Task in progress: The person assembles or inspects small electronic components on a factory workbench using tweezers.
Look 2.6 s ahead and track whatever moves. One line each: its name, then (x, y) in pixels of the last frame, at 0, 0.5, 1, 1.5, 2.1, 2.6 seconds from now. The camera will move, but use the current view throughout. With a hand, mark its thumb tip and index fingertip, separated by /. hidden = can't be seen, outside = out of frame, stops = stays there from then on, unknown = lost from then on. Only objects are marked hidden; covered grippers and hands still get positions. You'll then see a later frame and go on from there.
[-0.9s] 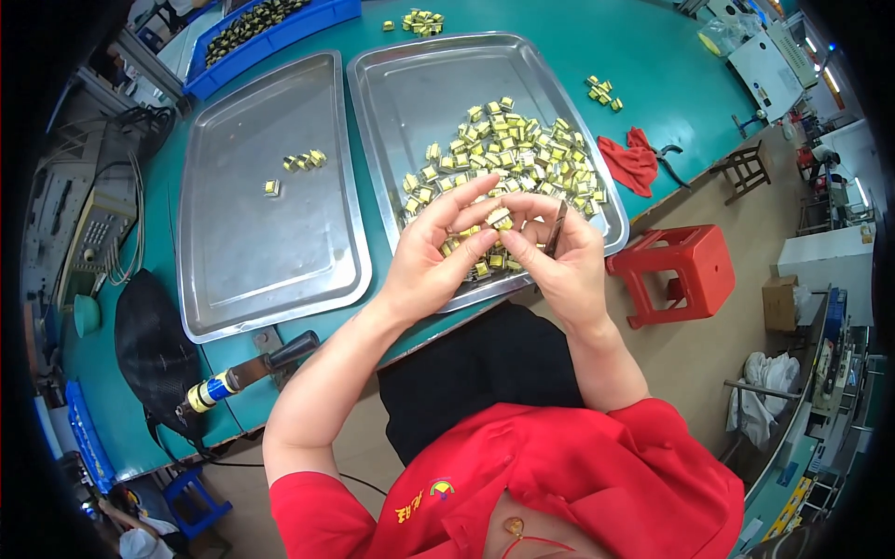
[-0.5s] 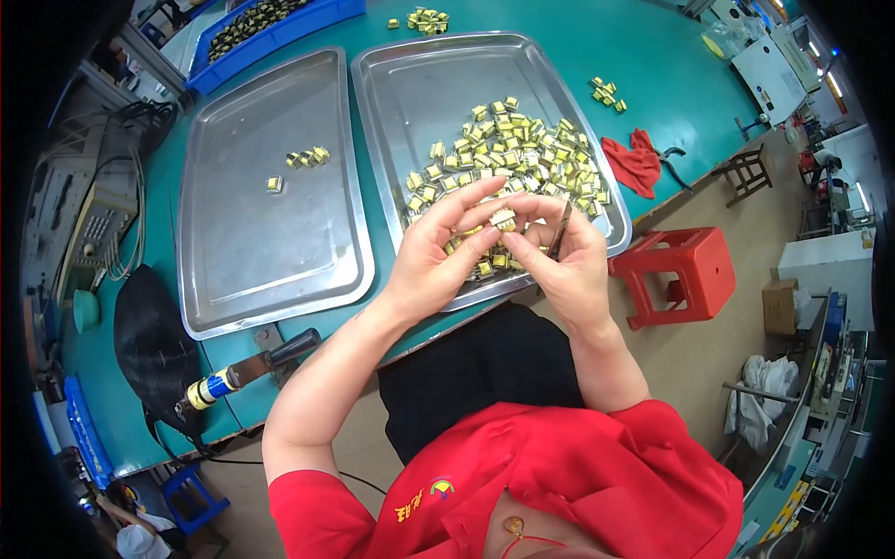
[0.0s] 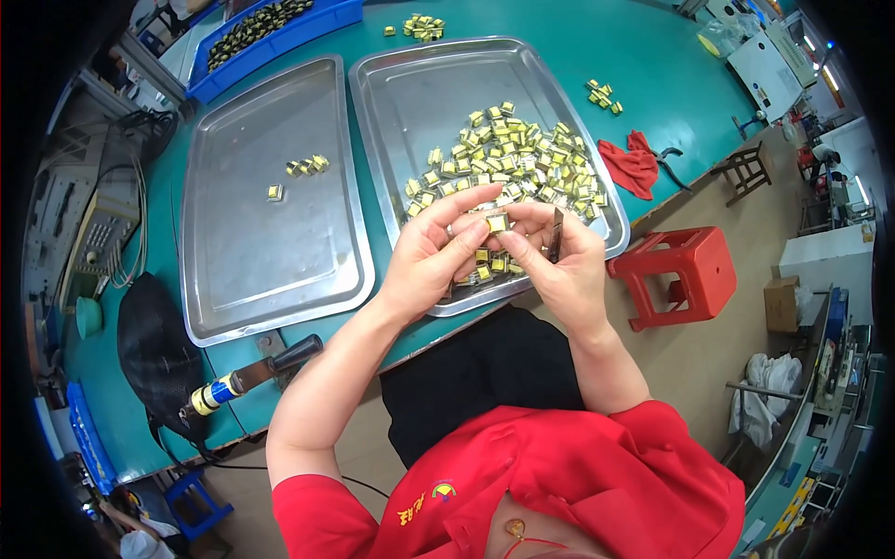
metal tweezers: (555, 235) (569, 239) (581, 243) (572, 242) (564, 250) hidden
small yellow transformer: (498, 222) (429, 207) (453, 242) (448, 240) (452, 238) (449, 230)
small yellow transformer: hidden (593, 212) (529, 226) (508, 227) (504, 222) (489, 209)
left hand: (484, 227)/(496, 187) (417, 181)/(445, 168) (492, 233)/(501, 209) (495, 237)/(497, 210) (493, 233)/(504, 207) (480, 221)/(498, 189)
right hand: (506, 237)/(510, 208) (581, 216)/(582, 197) (539, 247)/(530, 214) (522, 243)/(522, 211) (515, 244)/(514, 211) (576, 227)/(578, 207)

